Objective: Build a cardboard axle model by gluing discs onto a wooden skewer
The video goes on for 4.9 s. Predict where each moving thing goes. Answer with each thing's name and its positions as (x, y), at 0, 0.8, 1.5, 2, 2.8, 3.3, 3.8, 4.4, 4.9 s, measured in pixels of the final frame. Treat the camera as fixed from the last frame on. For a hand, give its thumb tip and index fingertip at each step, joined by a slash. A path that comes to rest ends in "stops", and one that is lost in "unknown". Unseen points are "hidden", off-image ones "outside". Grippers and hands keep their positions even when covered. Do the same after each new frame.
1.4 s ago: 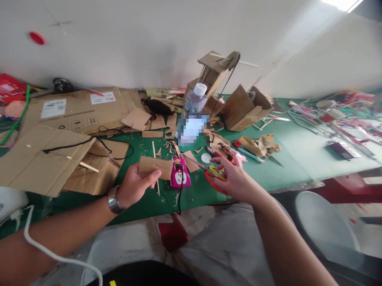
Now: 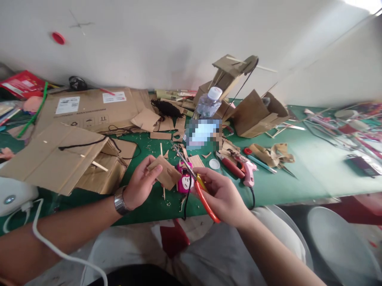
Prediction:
red and yellow handled scissors: (198, 185) (201, 184) (198, 197) (186, 204) (180, 209) (179, 209) (180, 207) (179, 205) (179, 202)
small brown cardboard piece: (165, 172) (161, 158) (166, 160) (166, 165) (166, 168) stops
left hand: (163, 165)/(157, 170) (158, 156)/(155, 157) (166, 166)/(161, 169) (166, 167)/(161, 172) (165, 166)/(172, 174) (165, 165)/(172, 173) (166, 165)/(167, 178) stops
right hand: (187, 186)/(186, 172) (196, 187)/(190, 170) (197, 198)/(185, 185) (182, 208)/(176, 203) (170, 207)/(172, 211) (171, 206)/(172, 207) (172, 205)/(171, 208) (170, 202)/(172, 208) (167, 198)/(170, 208)

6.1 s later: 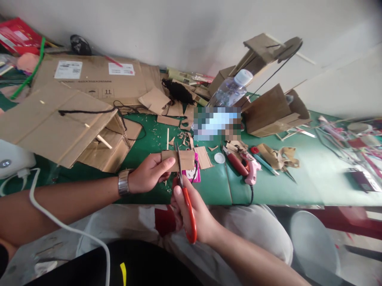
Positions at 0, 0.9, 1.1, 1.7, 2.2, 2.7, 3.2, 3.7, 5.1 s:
red and yellow handled scissors: (184, 189) (194, 181) (196, 180) (200, 179) (198, 181) (195, 183) (194, 188) (194, 190) (194, 194)
small brown cardboard piece: (174, 160) (171, 161) (174, 170) (180, 171) (178, 176) (174, 167) (173, 155) (169, 152) (172, 152)
left hand: (179, 158)/(167, 172) (182, 164)/(169, 175) (183, 178)/(182, 183) (181, 178)/(181, 184) (182, 175)/(174, 173) (178, 165)/(174, 164) (173, 150)/(162, 161) (170, 144)/(162, 159) (173, 152)/(168, 145)
right hand: (171, 185)/(172, 193) (182, 178)/(179, 182) (179, 181)/(182, 180) (183, 179)/(185, 180) (179, 180)/(185, 182) (183, 182)/(182, 186) (181, 192)/(180, 190) (181, 193)/(180, 193) (182, 194)/(184, 198)

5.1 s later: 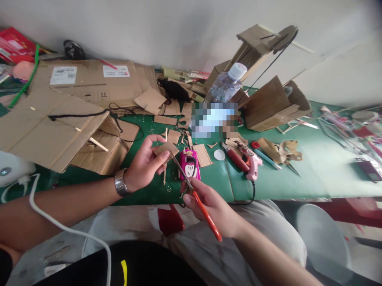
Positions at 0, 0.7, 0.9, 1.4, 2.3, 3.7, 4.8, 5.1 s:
left hand: (170, 152)/(165, 145) (167, 148)/(173, 146) (168, 149)/(172, 145) (169, 150)/(170, 148) (169, 150)/(168, 149) (169, 150)/(166, 149) (166, 149)/(158, 147) (167, 148)/(157, 147)

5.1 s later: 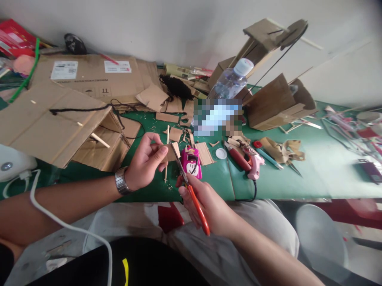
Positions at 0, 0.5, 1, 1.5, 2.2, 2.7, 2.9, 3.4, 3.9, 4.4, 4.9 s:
red and yellow handled scissors: (189, 188) (192, 186) (199, 176) (202, 176) (201, 177) (197, 189) (195, 193) (194, 192) stops
small brown cardboard piece: (169, 153) (170, 154) (172, 154) (173, 153) (174, 154) (169, 146) (169, 145) (172, 151) stops
left hand: (169, 146)/(159, 145) (171, 149)/(161, 149) (172, 150)/(172, 145) (175, 152)/(172, 148) (172, 152)/(174, 148) (169, 144)/(166, 149) (170, 145)/(162, 153) (175, 151)/(166, 157) stops
right hand: (176, 184)/(179, 192) (179, 185)/(188, 196) (186, 177)/(185, 183) (192, 176)/(186, 179) (190, 177)/(184, 180) (183, 195)/(186, 190) (186, 195)/(188, 196) (186, 191)/(177, 185) stops

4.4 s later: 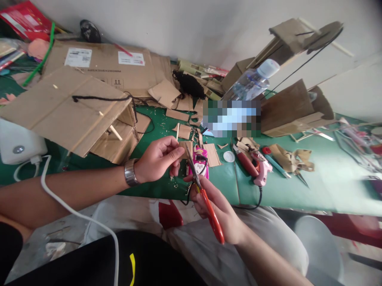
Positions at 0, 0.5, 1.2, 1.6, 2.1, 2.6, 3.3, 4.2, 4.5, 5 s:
left hand: (190, 148)/(176, 154) (190, 149)/(176, 155) (190, 149)/(175, 155) (189, 149)/(175, 155) (189, 149)/(176, 155) (190, 149)/(176, 155) (189, 152)/(180, 161) (189, 153)/(175, 161) stops
right hand: (196, 190)/(185, 184) (197, 190)/(184, 183) (196, 190)/(184, 184) (195, 190)/(184, 184) (195, 188)/(185, 186) (194, 188)/(185, 187) (198, 187)/(188, 185) (193, 187)/(183, 183) (192, 187)/(181, 184) (190, 186)/(188, 194)

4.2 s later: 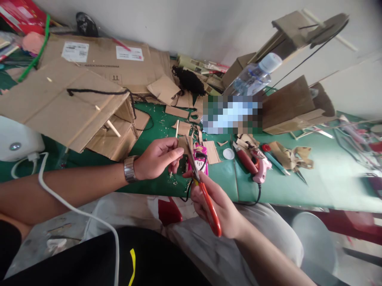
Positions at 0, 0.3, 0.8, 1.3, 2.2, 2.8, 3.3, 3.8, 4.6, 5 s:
red and yellow handled scissors: (202, 184) (200, 184) (199, 183) (199, 186) (232, 167) (234, 170) (232, 170) (232, 177) stops
small brown cardboard piece: (184, 145) (184, 146) (184, 146) (184, 154) (185, 150) (185, 146) (185, 164) (166, 193) (174, 156) (181, 126)
wooden skewer: (174, 148) (174, 148) (174, 148) (174, 148) (174, 148) (174, 148) (174, 148) (174, 148) (174, 148) (177, 156)
left hand: (188, 150)/(175, 158) (189, 150)/(176, 158) (189, 150)/(176, 158) (191, 159)/(179, 167) (189, 155)/(179, 162) (190, 156)/(187, 145) (195, 178)/(184, 159) (170, 195)/(164, 188) (174, 165)/(173, 156) (187, 135)/(181, 122)
right hand: (193, 184)/(183, 180) (191, 184)/(181, 181) (190, 182)/(187, 191) (189, 184)/(190, 193) (221, 169)/(222, 159) (232, 177)/(231, 166) (237, 167)/(237, 158) (164, 199)/(163, 189) (213, 144)/(206, 148) (188, 147)/(175, 149)

